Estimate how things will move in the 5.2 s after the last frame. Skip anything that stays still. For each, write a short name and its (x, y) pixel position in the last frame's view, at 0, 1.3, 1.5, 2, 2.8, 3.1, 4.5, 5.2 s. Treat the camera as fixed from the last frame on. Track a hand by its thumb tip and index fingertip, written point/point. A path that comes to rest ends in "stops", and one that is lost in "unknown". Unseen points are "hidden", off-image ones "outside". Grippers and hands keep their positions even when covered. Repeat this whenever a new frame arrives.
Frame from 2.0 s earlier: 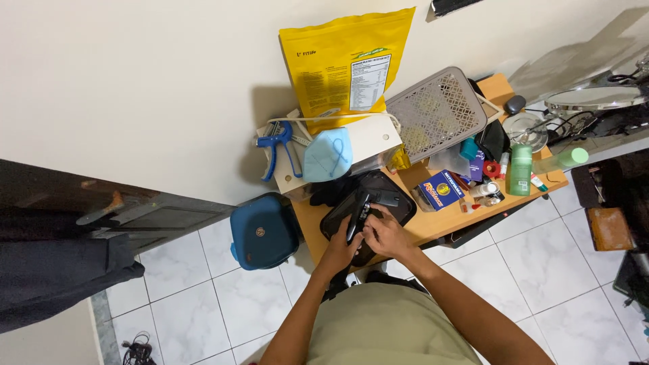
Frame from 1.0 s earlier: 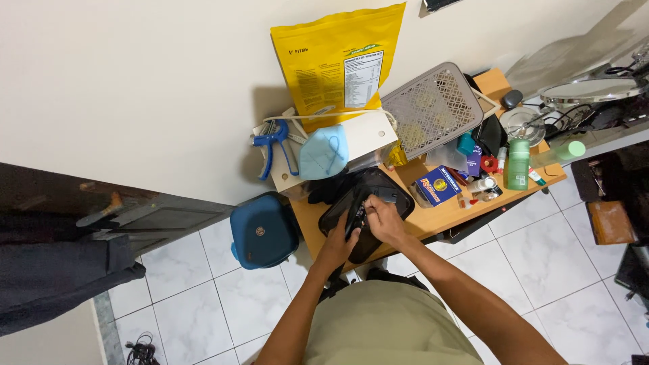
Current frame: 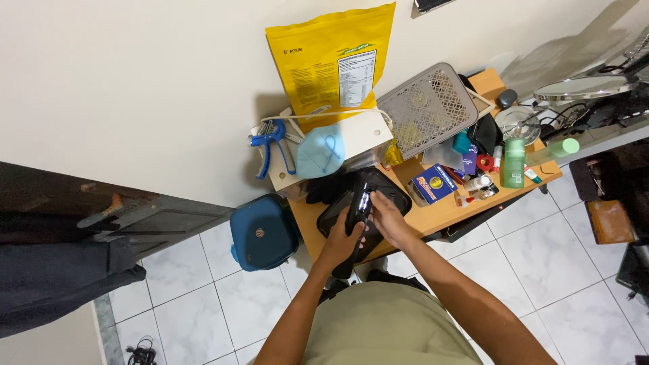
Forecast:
right hand: (372, 192)/(363, 196) (374, 198)/(374, 191) (371, 197)/(372, 190) (370, 193)/(371, 187) (372, 187)/(363, 178) (375, 189)/(365, 183) (373, 217)/(378, 222) (367, 213)/(369, 213)

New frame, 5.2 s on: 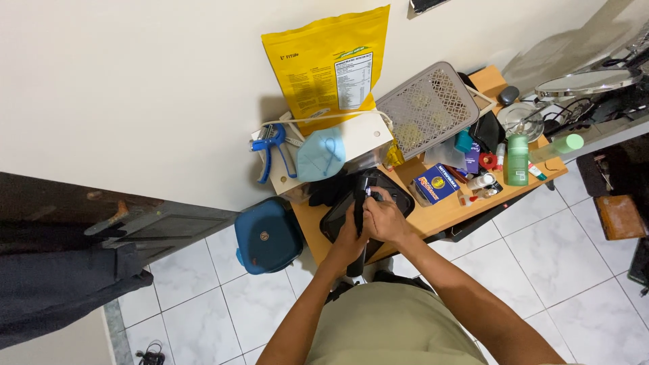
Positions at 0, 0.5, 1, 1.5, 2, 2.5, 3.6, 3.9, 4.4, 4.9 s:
black handheld microphone: (359, 222) (360, 227) (361, 225) (362, 225) (351, 223) (339, 234) (347, 228) (343, 214) (321, 219) (320, 217)
purple AA battery: (368, 192) hidden hidden hidden (365, 195) (377, 220) hidden hidden hidden hidden
purple AA battery: hidden hidden hidden hidden (356, 194) (349, 207) (365, 221) (369, 212) (351, 227) hidden
left hand: (370, 223)/(360, 201) (371, 233)/(359, 203) (372, 232)/(361, 205) (370, 226)/(357, 200) (360, 222)/(351, 198) (346, 229)/(342, 212) (351, 239)/(350, 220) (342, 213)/(305, 191) (324, 210)/(312, 199) (318, 214)/(309, 190)
right hand: (366, 211)/(368, 211) (359, 206)/(362, 204) (355, 204)/(360, 203) (360, 199)/(363, 197) (364, 197)/(369, 187) (376, 219)/(382, 213) (367, 213)/(362, 208) (377, 207)/(371, 206) (365, 227)/(362, 223) (352, 235)/(347, 229)

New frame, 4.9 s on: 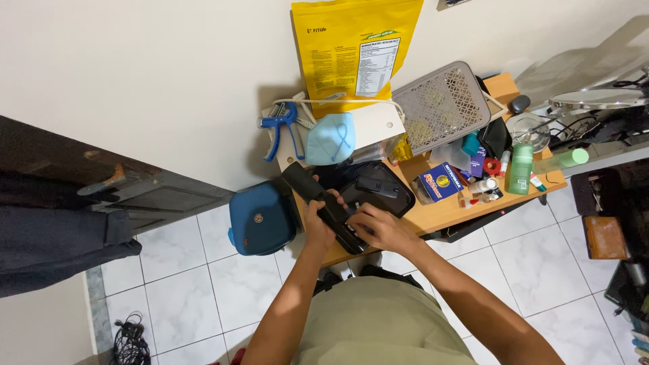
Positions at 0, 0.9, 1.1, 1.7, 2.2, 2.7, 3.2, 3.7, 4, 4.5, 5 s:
black handheld microphone: (323, 207) (328, 204) (329, 201) (329, 203) (325, 207) (324, 223) (325, 219) (355, 220) (357, 225) stops
left hand: (322, 203)/(316, 178) (325, 197)/(325, 176) (328, 195)/(329, 173) (329, 196)/(327, 174) (322, 207)/(319, 186) (312, 217)/(319, 208) (318, 216)/(324, 208) (331, 234)/(328, 237) (339, 243)/(325, 240) (341, 245)/(327, 239) (337, 240)/(326, 237)
right hand: (355, 228)/(351, 222) (354, 226)/(351, 222) (356, 223)/(353, 218) (353, 228)/(361, 218) (381, 203)/(382, 203) (381, 221)/(378, 214) (362, 230)/(353, 224) (382, 195)/(384, 193) (382, 196)/(384, 197) (384, 197)/(388, 194) (379, 191)/(376, 179)

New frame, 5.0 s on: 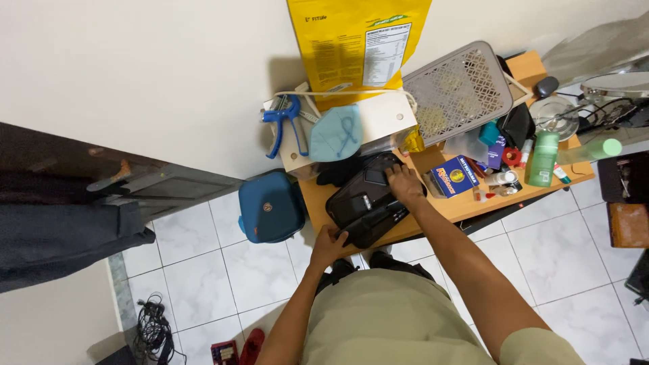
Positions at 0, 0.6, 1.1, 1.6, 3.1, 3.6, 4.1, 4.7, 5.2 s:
black handheld microphone: (372, 217) (363, 229) stops
black rectangular wireless receiver: (381, 177) (371, 207) (369, 220) (367, 226) (366, 218) (363, 201) (370, 204) stops
left hand: (347, 233)/(336, 229) (354, 197)/(358, 192) (360, 197)/(361, 192) (359, 202)/(366, 200) (356, 198)/(368, 200) (345, 194)/(349, 187) (363, 207)/(353, 190) stops
right hand: (390, 182)/(388, 170) (367, 217)/(376, 195) (375, 220)/(370, 203) (373, 224)/(368, 212) (400, 193)/(398, 190) (377, 214)/(377, 214) (376, 202)/(385, 204) (378, 200)/(373, 192) (377, 202)/(372, 197)

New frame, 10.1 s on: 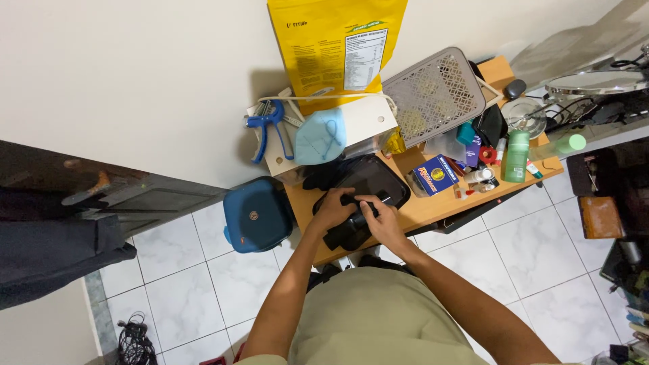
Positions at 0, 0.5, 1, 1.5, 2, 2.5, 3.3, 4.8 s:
black rectangular wireless receiver: (358, 204) (359, 206) (360, 207) (364, 207) (365, 184) (361, 179) stops
left hand: (355, 207)/(351, 189) (354, 208)/(351, 196) (357, 209)/(354, 195) (350, 200)/(361, 205) (355, 195)/(363, 192) (350, 191)/(359, 187) (351, 193)/(355, 187) (343, 191)/(339, 184)
right hand: (363, 204)/(358, 198) (360, 206)/(354, 201) (362, 207)/(357, 201) (378, 187)/(372, 190) (363, 207)/(365, 189) (361, 206)/(365, 185) (361, 213)/(363, 180) (370, 188)/(375, 184)

